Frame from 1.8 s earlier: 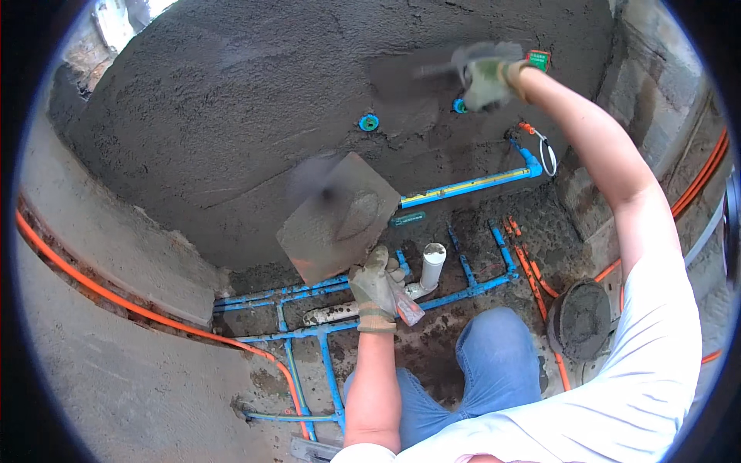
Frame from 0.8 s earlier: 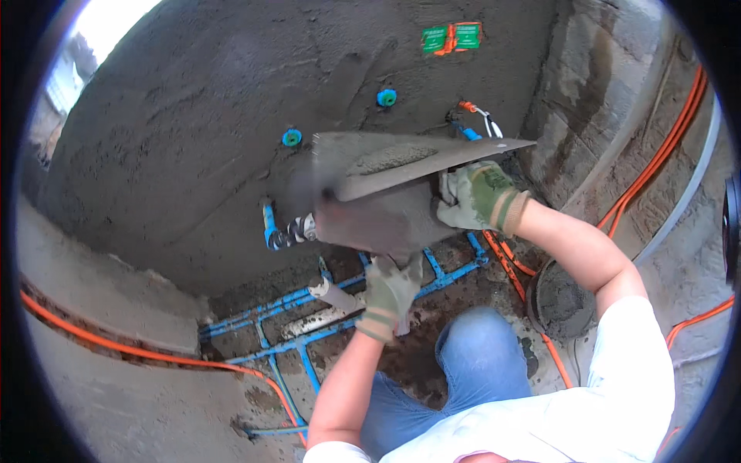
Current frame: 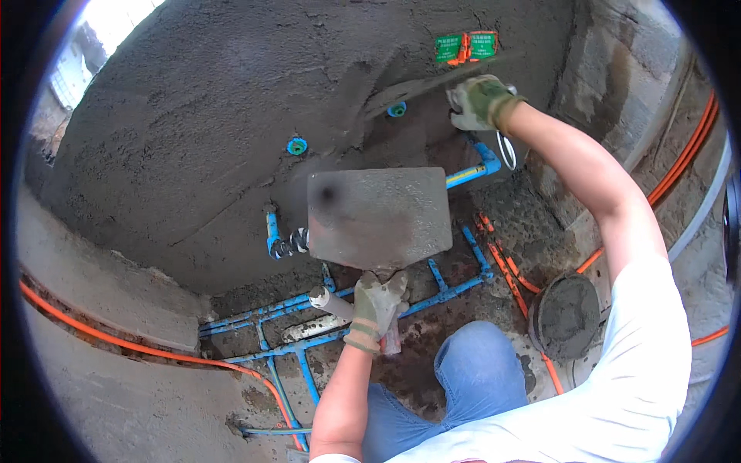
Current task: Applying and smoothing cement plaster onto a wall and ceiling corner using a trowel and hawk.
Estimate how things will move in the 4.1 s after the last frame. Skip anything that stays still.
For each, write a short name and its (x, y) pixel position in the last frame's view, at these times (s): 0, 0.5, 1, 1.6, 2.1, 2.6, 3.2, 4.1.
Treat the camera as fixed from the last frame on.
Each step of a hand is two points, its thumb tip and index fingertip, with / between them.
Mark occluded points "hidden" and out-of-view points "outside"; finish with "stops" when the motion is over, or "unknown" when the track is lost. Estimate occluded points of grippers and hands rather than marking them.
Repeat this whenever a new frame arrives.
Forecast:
steel plastering trowel: (443, 83) (392, 40) (396, 39) outside (449, 141) (579, 230) (619, 303) (570, 303)
square plastering hawk: (379, 218) (372, 217) (358, 213) (359, 215) (390, 193) (455, 219) (491, 337) (496, 329)
left hand: (405, 280)/(400, 281) (403, 271)/(398, 275) (396, 262)/(396, 268) (393, 268)/(395, 270) (425, 242)/(425, 247) (442, 291)/(441, 274) (440, 356)/(439, 351) (450, 365)/(447, 362)
right hand: (457, 118)/(461, 105) (414, 74)/(419, 67) (407, 70)/(416, 57) (402, 3)/(406, 9) (449, 153)/(459, 150) (558, 271)/(560, 282) (618, 316)/(622, 313) (570, 322)/(577, 320)

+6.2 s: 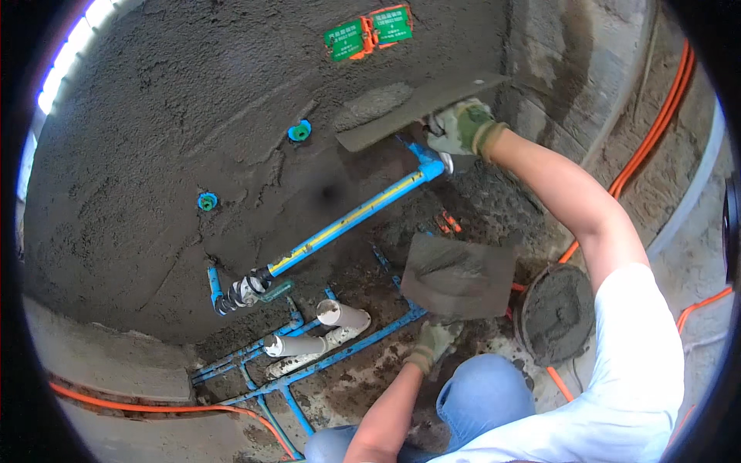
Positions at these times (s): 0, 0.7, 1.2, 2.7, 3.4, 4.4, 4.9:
steel plastering trowel: (423, 110) (366, 64) (416, 83) (479, 212) (447, 59) outside outside
square plastering hawk: (459, 277) (427, 270) (419, 274) (422, 181) (442, 197) (346, 219) (352, 199)
left hand: (460, 332)/(459, 325) (437, 313)/(441, 325) (434, 319)/(431, 330) (442, 271)/(438, 258) (428, 268)/(424, 265) (390, 286)/(386, 293) (400, 266)/(397, 273)
right hand: (435, 141)/(438, 122) (406, 91)/(419, 80) (437, 121)/(446, 116) (485, 260)/(503, 248) (463, 91)/(475, 77) (452, 20)/(459, 15) outside

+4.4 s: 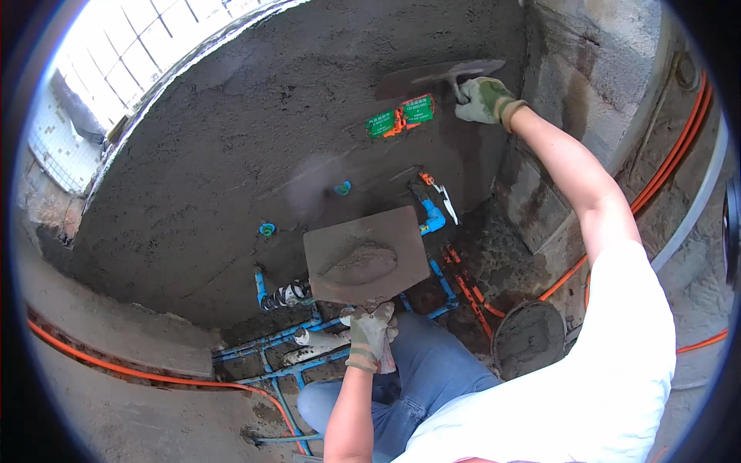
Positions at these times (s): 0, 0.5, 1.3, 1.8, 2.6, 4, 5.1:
steel plastering trowel: (440, 79) (468, 27) (443, 151) (428, 137) (381, 90) (383, 205) (436, 227)
square plastering hawk: (366, 257) (371, 245) (397, 212) (440, 260) (374, 279) (325, 307) (402, 250)
left hand: (391, 305)/(388, 310) (399, 294)/(396, 297) (418, 279)/(423, 269) (442, 315)/(442, 308) (398, 328)/(395, 326) (354, 342)/(354, 346) (421, 304)/(420, 294)
right hand: (461, 108)/(469, 99) (462, 79)/(478, 85) (464, 209)/(474, 202) (435, 161)/(442, 147) (416, 124)/(422, 116) (382, 169)/(363, 187) (448, 267)/(458, 258)

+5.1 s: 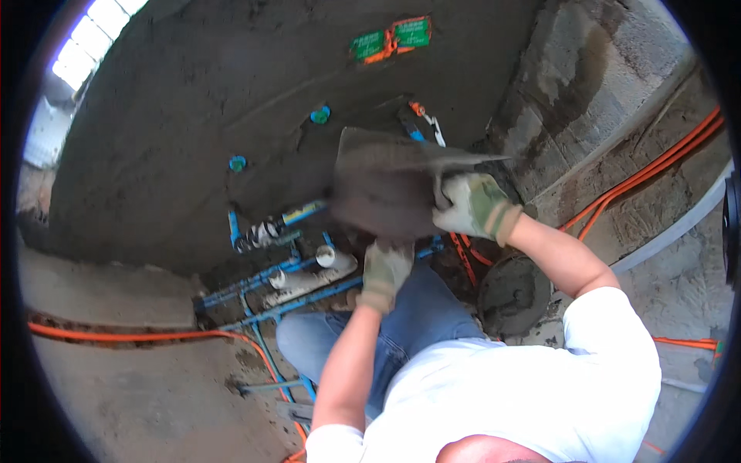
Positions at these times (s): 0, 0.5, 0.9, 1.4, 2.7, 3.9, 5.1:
steel plastering trowel: (426, 162) (483, 148) (457, 187) (397, 162) (241, 201) (235, 266) (163, 190)
square plastering hawk: (386, 185) (316, 230) (201, 357) (226, 380) (257, 310) (204, 269) (248, 302)
left hand: (405, 246)/(404, 235) (345, 295)/(344, 289) (247, 382)/(251, 382) (267, 394)/(274, 398) (286, 347)/(281, 338) (240, 295)/(239, 292) (274, 330)/(273, 326)
right hand: (437, 208)/(448, 199) (486, 197)/(498, 202) (463, 228)/(465, 232) (404, 216)/(416, 219) (247, 217)/(240, 200) (254, 292)/(263, 274) (187, 210)/(189, 193)

